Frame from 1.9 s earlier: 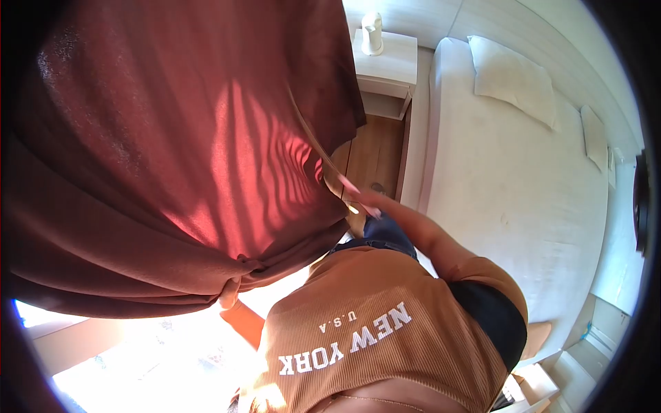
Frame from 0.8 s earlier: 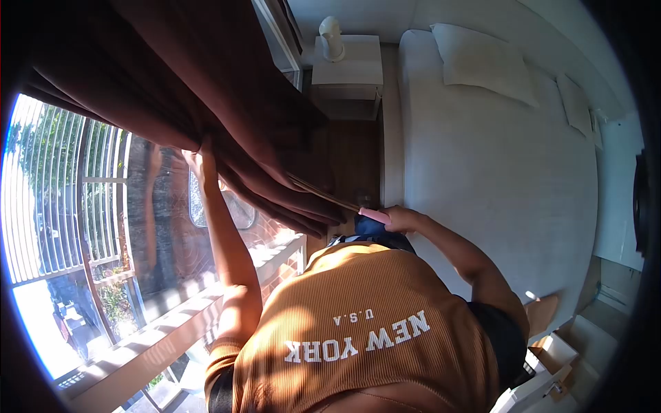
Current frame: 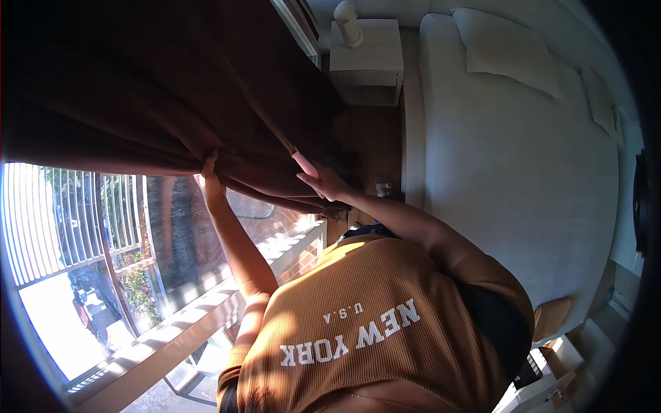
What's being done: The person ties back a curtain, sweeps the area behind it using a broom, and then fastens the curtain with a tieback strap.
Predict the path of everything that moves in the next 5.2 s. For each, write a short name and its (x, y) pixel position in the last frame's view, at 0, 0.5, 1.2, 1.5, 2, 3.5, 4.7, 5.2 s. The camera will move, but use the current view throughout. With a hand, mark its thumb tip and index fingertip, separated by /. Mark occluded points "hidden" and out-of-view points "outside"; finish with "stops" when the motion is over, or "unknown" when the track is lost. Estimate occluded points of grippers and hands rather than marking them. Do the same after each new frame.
dark maroon curtain: (191, 93) (198, 113) (198, 184) (201, 206) (178, 200) (171, 159) (189, 188) (216, 185)
stick broom with pink handle: (296, 155) (407, 150) (365, 194) (370, 141) (366, 191) (337, 193) (375, 181) (334, 244)
left hand: (217, 154)/(206, 140) (209, 171)/(208, 158) (196, 256)/(195, 242) (205, 275)/(205, 261) (211, 284)/(212, 273) (221, 251)/(211, 235) (217, 275)/(215, 262) (233, 237)/(215, 212)
right hand: (302, 177)/(306, 176) (413, 162)/(419, 179) (370, 197)/(372, 214) (365, 165)/(367, 173) (367, 188)/(366, 206) (335, 199)/(341, 209) (380, 181)/(384, 203) (335, 253)/(338, 249)

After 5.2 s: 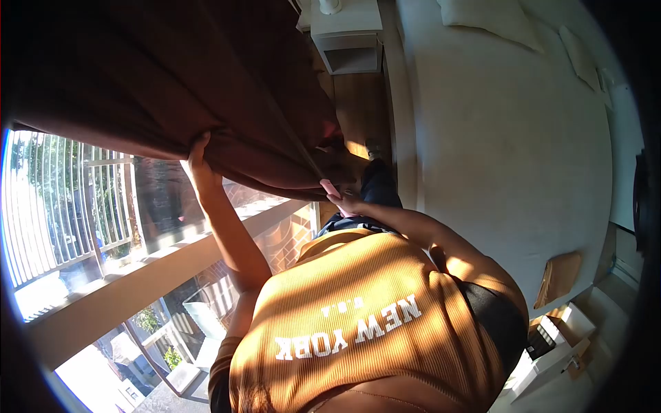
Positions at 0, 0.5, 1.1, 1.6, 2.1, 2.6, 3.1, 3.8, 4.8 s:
dark maroon curtain: (196, 83) (193, 86) (189, 78) (174, 82) (168, 75) (178, 47) (181, 47) (206, 10) outside
stick broom with pink handle: (325, 183) (342, 93) (359, 150) (300, 83) (353, 75) (357, 169) outside (370, 7) outside
left hand: (208, 137)/(192, 119) (197, 136)/(180, 121) (194, 124)/(181, 114) (211, 140)/(192, 130) (201, 132)/(183, 124) (210, 98)/(191, 93) (209, 98)/(188, 93) (216, 34)/(204, 33) (221, 20)/(215, 23)
right hand: (328, 191)/(331, 191) (355, 107)/(347, 129) (364, 143)/(362, 164) (304, 98)/(309, 111) (366, 74)/(361, 95) (354, 166)/(365, 184) (346, 15)/(335, 40) (384, 12)/(388, 35) outside

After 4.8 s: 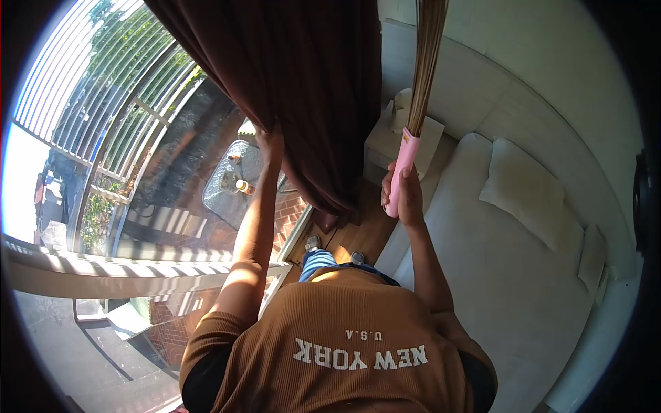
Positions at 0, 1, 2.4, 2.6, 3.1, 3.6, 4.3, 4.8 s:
dark maroon curtain: (299, 88) (290, 74) (282, 74) (280, 66) (272, 80) (281, 73) (286, 71) (245, 100)
stick broom with pink handle: (411, 136) (355, 211) (399, 175) (344, 226) (408, 180) (379, 247) (350, 252) (381, 221)
left hand: (278, 118)/(273, 114) (271, 117)/(254, 107) (253, 126)/(233, 121) (258, 129)/(238, 126) (246, 138)/(227, 133) (269, 130)/(248, 131) (276, 157)/(266, 149) (234, 179)/(229, 174)
right hand: (408, 168)/(391, 170) (355, 230)/(365, 240) (389, 200)/(376, 190) (349, 238)/(354, 250) (408, 206)/(397, 214) (383, 254)/(388, 268) (353, 264)/(364, 275) (364, 253)/(354, 246)

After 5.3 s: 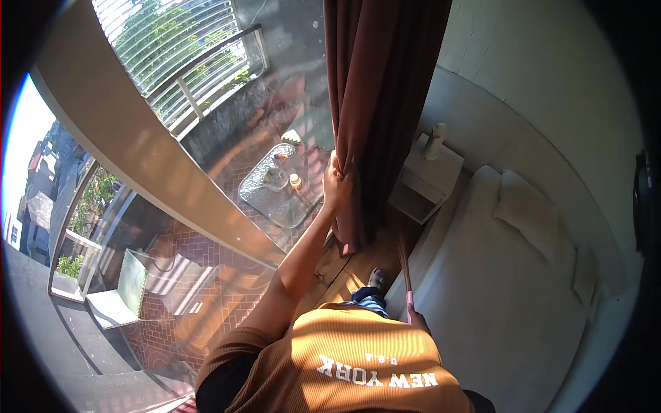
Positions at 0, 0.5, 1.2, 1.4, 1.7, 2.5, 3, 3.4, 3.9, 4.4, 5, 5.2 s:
dark maroon curtain: (377, 108) (379, 129) (391, 130) (377, 130) (366, 136) (361, 157) (360, 171) (356, 173) (353, 164) (354, 165) (348, 171) (353, 174)
stick broom with pink handle: (409, 294) (356, 285) (443, 221) (373, 287) (422, 274) (422, 293) (362, 296) (442, 259) (374, 276) (436, 249) (393, 301) (444, 262)
left hand: (350, 163)/(344, 154) (359, 178)/(348, 170) (364, 180)/(357, 168) (339, 180)/(333, 176) (321, 178)/(313, 172) (317, 177)/(308, 173) (327, 173)/(314, 168) (313, 185)/(303, 169) (300, 177)/(306, 172) (300, 196)/(303, 191) (307, 207)/(300, 198) (311, 198)/(306, 198)
right hand: (410, 303)/(406, 318) (356, 302)/(358, 312) (434, 251)/(425, 252) (376, 301)/(380, 312) (424, 290)/(418, 305) (423, 308)/(420, 322) (367, 305)/(367, 318) (443, 276)/(433, 290) (375, 293)/(382, 301) (437, 275)/(428, 286) (397, 305)/(395, 321) (445, 279)/(434, 293)

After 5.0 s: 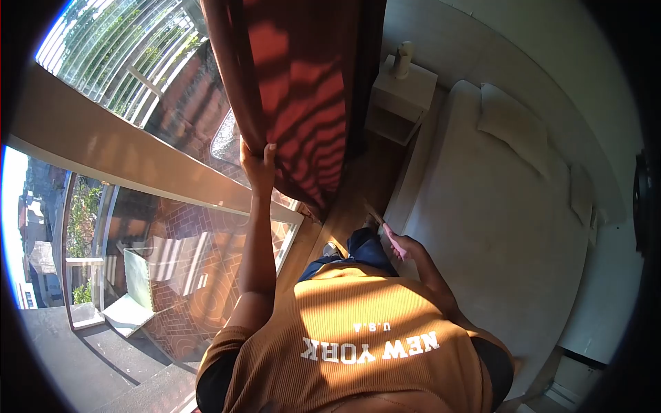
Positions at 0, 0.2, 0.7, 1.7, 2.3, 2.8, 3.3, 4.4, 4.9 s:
dark maroon curtain: (299, 93) (306, 95) (327, 81) (311, 85) (319, 100) (317, 104) (320, 112) (317, 120) (322, 80)
stick broom with pink handle: (385, 226) (429, 176) (378, 242) (400, 222) (375, 249) (401, 181) (411, 219) (353, 205) (377, 188)
left hand: (263, 140)/(255, 134) (265, 130)/(262, 132) (289, 101)/(287, 99) (271, 113)/(254, 103) (278, 110)/(262, 105) (297, 155)/(302, 156) (265, 135)/(277, 130) (237, 186)/(253, 181) (333, 141)/(284, 110)
right hand: (390, 230)/(391, 248) (433, 194)/(424, 211) (386, 250)/(387, 263) (406, 233)/(406, 251) (381, 254)/(388, 269) (404, 204)/(395, 217) (412, 229)/(409, 246) (355, 207)/(349, 224) (383, 201)/(379, 220)

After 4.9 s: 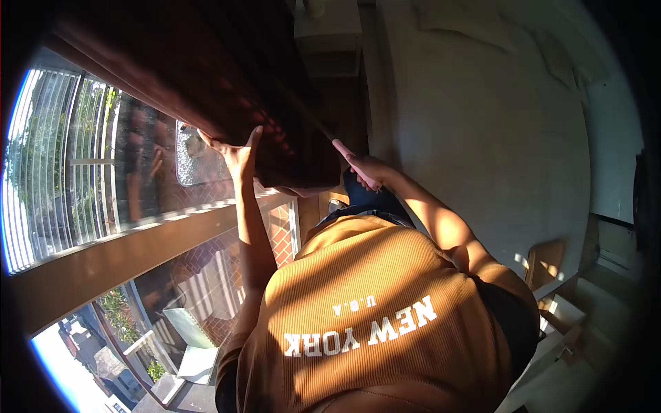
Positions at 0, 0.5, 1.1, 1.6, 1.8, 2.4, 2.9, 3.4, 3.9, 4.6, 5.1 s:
dark maroon curtain: (217, 77) (211, 36) (210, 68) (216, 87) (225, 97) (202, 116) (188, 82) (224, 28) (200, 71) (208, 10) outside
stick broom with pink handle: (337, 144) (376, 115) (335, 162) (336, 120) (337, 185) (312, 103) (347, 119) (351, 158) (337, 76) (379, 98) (372, 89)
left hand: (261, 128)/(199, 129) (234, 73)/(225, 70) (163, 129)/(176, 114) (159, 149)/(172, 124) (172, 156)/(172, 133) (176, 228)/(138, 224) (231, 147)/(209, 148) (244, 65)/(234, 63) (224, 139)/(223, 131) (243, 87)/(213, 86) (271, 52)/(302, 53)
right hand: (348, 154)/(355, 173) (393, 124)/(406, 138) (334, 165)/(344, 184) (338, 140)/(336, 153) (338, 184)/(336, 196) (312, 123)/(311, 136) (355, 131)/(358, 150) (367, 167)/(382, 183) (338, 97)/(336, 113) (381, 118)/(387, 129) (379, 106)/(383, 98)

